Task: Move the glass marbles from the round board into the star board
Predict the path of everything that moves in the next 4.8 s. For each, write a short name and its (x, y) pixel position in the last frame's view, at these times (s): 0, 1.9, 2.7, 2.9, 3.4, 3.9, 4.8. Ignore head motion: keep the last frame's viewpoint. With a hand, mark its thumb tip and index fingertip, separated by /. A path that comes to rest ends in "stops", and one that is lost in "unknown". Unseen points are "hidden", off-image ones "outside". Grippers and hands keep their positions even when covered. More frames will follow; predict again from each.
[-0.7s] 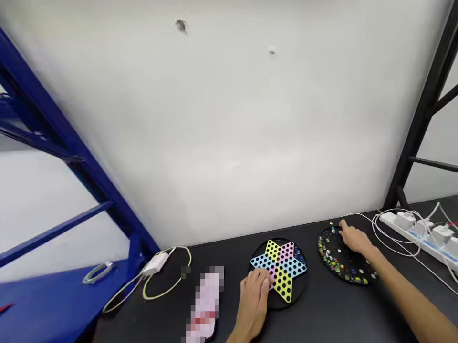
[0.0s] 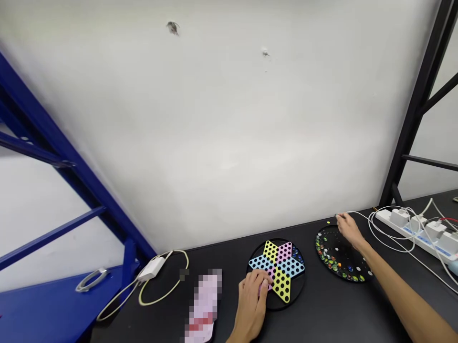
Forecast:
right hand: (336, 216)/(334, 220) (371, 256)/(377, 259) (281, 276)/(290, 286) (286, 287)/(288, 292) (327, 279)/(320, 262) (340, 266)/(333, 261) (332, 250)/(327, 240)

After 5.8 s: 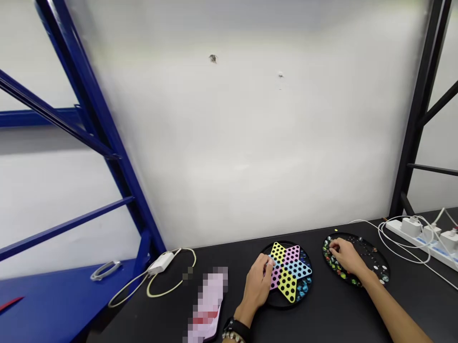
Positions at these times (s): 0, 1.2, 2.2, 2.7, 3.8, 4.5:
right hand: (332, 247)/(332, 248) (335, 240)/(335, 246) (349, 230)/(348, 236) (326, 253)/(331, 259) (358, 273)/(363, 279) (342, 267)/(343, 274)

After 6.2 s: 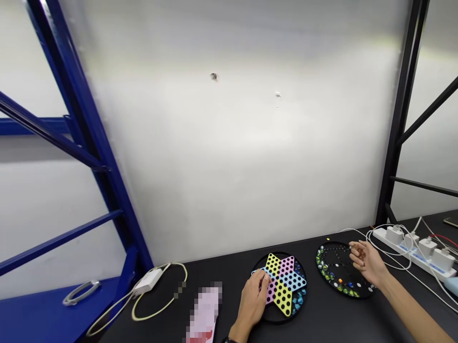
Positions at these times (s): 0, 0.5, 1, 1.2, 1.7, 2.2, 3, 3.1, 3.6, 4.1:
bunch of red-orange glass marbles: (361, 257) hidden hidden hidden (271, 314) stops
left hand: (267, 274)/(268, 287) (250, 273)/(257, 282) stops
right hand: (356, 239)/(352, 245) (267, 283)/(273, 299) (261, 310)/(256, 300) (260, 330)/(258, 315) (323, 298)/(317, 279) (351, 294)/(346, 291) (348, 281)/(349, 291) (349, 279)/(351, 292) (352, 296)/(345, 291) (349, 274)/(348, 275)

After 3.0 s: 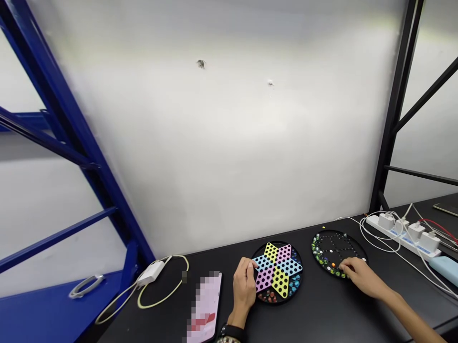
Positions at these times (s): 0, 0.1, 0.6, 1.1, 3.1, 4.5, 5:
bunch of yellow glass marbles: hidden hidden hidden (344, 260) (324, 248) hidden hidden
right hand: (341, 264)/(341, 273) (341, 263)/(343, 274) (344, 278)/(338, 274) (341, 258)/(340, 259) (321, 244)/(328, 254) (298, 231)/(302, 246) (273, 240)/(273, 246)

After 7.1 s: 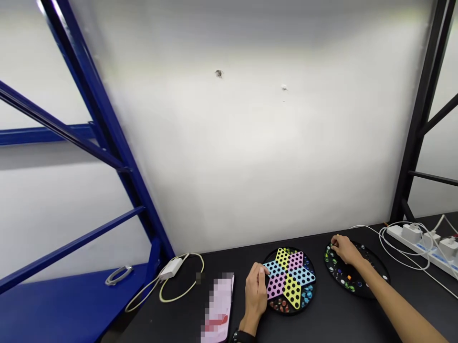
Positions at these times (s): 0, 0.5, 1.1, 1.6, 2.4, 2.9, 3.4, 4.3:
right hand: (334, 245)/(333, 244) (338, 248)/(338, 250) (336, 242)/(333, 250) (329, 263)/(334, 270) (330, 248)/(328, 247) (332, 246)/(331, 249) (350, 237)/(350, 244) (319, 250)/(319, 252)

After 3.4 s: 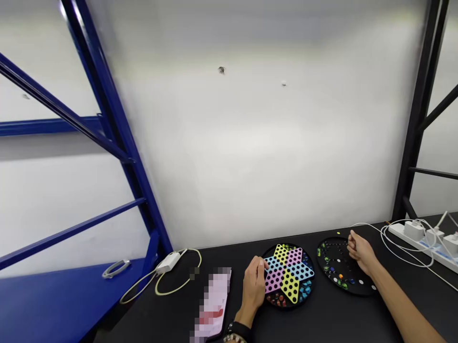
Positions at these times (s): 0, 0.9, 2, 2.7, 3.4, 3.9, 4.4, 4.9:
bunch of clear whitish glass marbles: hidden hidden hidden hidden (336, 242) (337, 246) (337, 251) (337, 255)
right hand: (350, 231)/(350, 240) (319, 245)/(318, 248) (347, 233)/(349, 240) (353, 244)/(356, 246) (336, 230)/(328, 231) (333, 230)/(335, 238) unknown

